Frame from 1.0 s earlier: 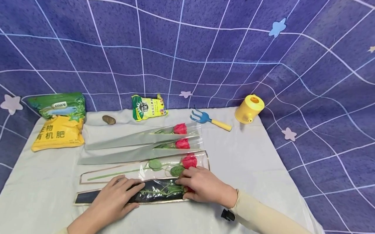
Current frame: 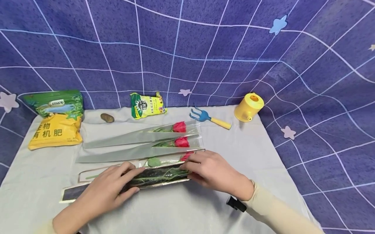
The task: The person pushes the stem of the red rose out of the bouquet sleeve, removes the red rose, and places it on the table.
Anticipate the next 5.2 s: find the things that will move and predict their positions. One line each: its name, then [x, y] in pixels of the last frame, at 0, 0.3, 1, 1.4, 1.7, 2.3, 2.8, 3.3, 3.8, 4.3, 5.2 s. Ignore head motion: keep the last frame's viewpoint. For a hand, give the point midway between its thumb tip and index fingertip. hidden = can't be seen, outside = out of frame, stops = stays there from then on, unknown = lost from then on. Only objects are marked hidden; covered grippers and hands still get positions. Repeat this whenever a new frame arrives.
black bouquet sleeve with gold trim: [149, 177] [147, 173] [148, 171] [148, 170] [153, 154] [159, 153] [161, 153] [161, 160] [160, 158] [161, 152] [159, 149]
red rose with short green stem: [164, 175] [164, 170] [167, 168] [167, 166] [173, 147] [182, 142] [184, 140] [188, 140] [190, 141] [193, 139] [189, 137]
left hand: [138, 179] [138, 173] [140, 171] [137, 174] [139, 163] [147, 164] [150, 163] [152, 162] [150, 164] [146, 164] [148, 157]
right hand: [181, 173] [181, 166] [182, 157] [181, 160] [169, 173] [180, 140] [174, 146] [168, 152] [173, 148] [184, 140] [187, 138]

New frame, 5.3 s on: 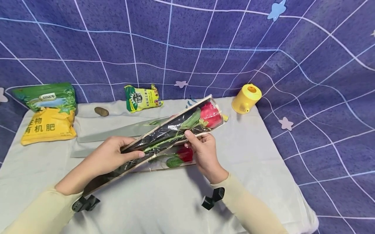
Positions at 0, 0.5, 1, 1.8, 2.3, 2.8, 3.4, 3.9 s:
red rose with short green stem: [184, 131] [188, 128] [192, 128] [191, 130] [190, 130] [192, 129] [196, 129] [203, 128]
left hand: [140, 153] [146, 154] [145, 155] [147, 149] [143, 146] [146, 147] [148, 147] [143, 146]
right hand: [184, 131] [175, 139] [174, 139] [177, 136] [188, 128] [189, 130] [173, 138] [183, 132]

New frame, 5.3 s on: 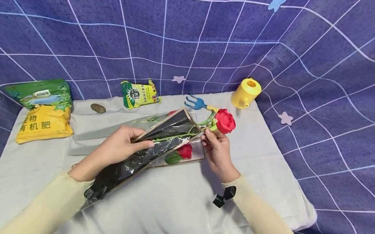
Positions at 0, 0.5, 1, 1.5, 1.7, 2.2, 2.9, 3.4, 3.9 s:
black bouquet sleeve with gold trim: [149, 150] [153, 157] [162, 182] [157, 202] [157, 203] [156, 204] [161, 202] [150, 196] [150, 196]
red rose with short green stem: [198, 132] [203, 130] [231, 130] [248, 138] [253, 136] [254, 137] [252, 138] stops
left hand: [147, 145] [152, 153] [161, 181] [170, 194] [172, 195] [174, 193] [170, 187] [162, 178] [136, 159]
right hand: [203, 131] [208, 129] [235, 123] [244, 128] [248, 126] [250, 129] [246, 129] [247, 127] [196, 138]

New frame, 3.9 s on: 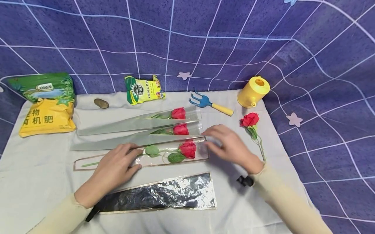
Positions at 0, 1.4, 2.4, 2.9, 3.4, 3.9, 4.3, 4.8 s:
pale pink bouquet sleeve with gold trim: [145, 157] [147, 164] [146, 158] [149, 151] [154, 144] [170, 136] stops
red rose with long leafy stem: [159, 153] [161, 159] [164, 154] [168, 146] [172, 134] [188, 125] [185, 124] [187, 122]
left hand: [139, 158] [135, 166] [135, 158] [134, 150] [137, 144] [149, 140] [138, 150] [143, 152]
right hand: [201, 138] [178, 160] [186, 153] [191, 143] [186, 150] [176, 126] [184, 120] [179, 122]

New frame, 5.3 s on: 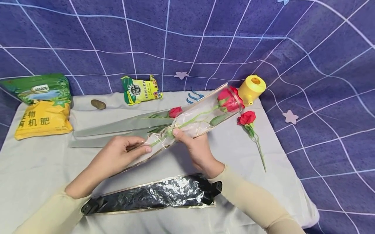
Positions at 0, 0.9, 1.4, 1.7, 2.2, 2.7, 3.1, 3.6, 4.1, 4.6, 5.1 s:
pale pink bouquet sleeve with gold trim: [166, 136] [173, 131] [170, 134] [168, 135] [170, 135] [172, 131] [170, 132] stops
red rose with long leafy stem: [189, 122] [200, 116] [196, 118] [201, 119] [206, 119] [210, 113] [205, 117] [198, 117] [199, 118] [199, 115] [203, 114]
left hand: [146, 150] [141, 148] [143, 150] [149, 150] [145, 152] [135, 149] [144, 140] [142, 144] [143, 147] [143, 149] [144, 145]
right hand: [175, 125] [194, 114] [186, 118] [176, 125] [180, 123] [194, 114] [192, 117] [195, 115] [191, 117] [187, 117] [189, 118]

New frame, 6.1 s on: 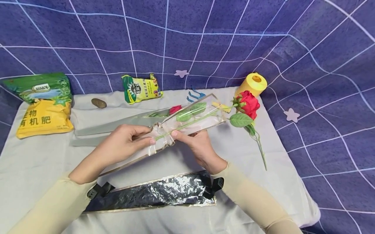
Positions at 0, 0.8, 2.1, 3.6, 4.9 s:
pale pink bouquet sleeve with gold trim: [164, 135] [165, 133] [159, 142] [152, 165] [153, 163]
red rose with long leafy stem: [204, 115] [215, 117] [204, 122] [264, 145] [239, 154]
left hand: [151, 140] [139, 139] [138, 149] [139, 164] [145, 158]
right hand: [174, 123] [183, 120] [217, 116] [258, 128] [229, 136]

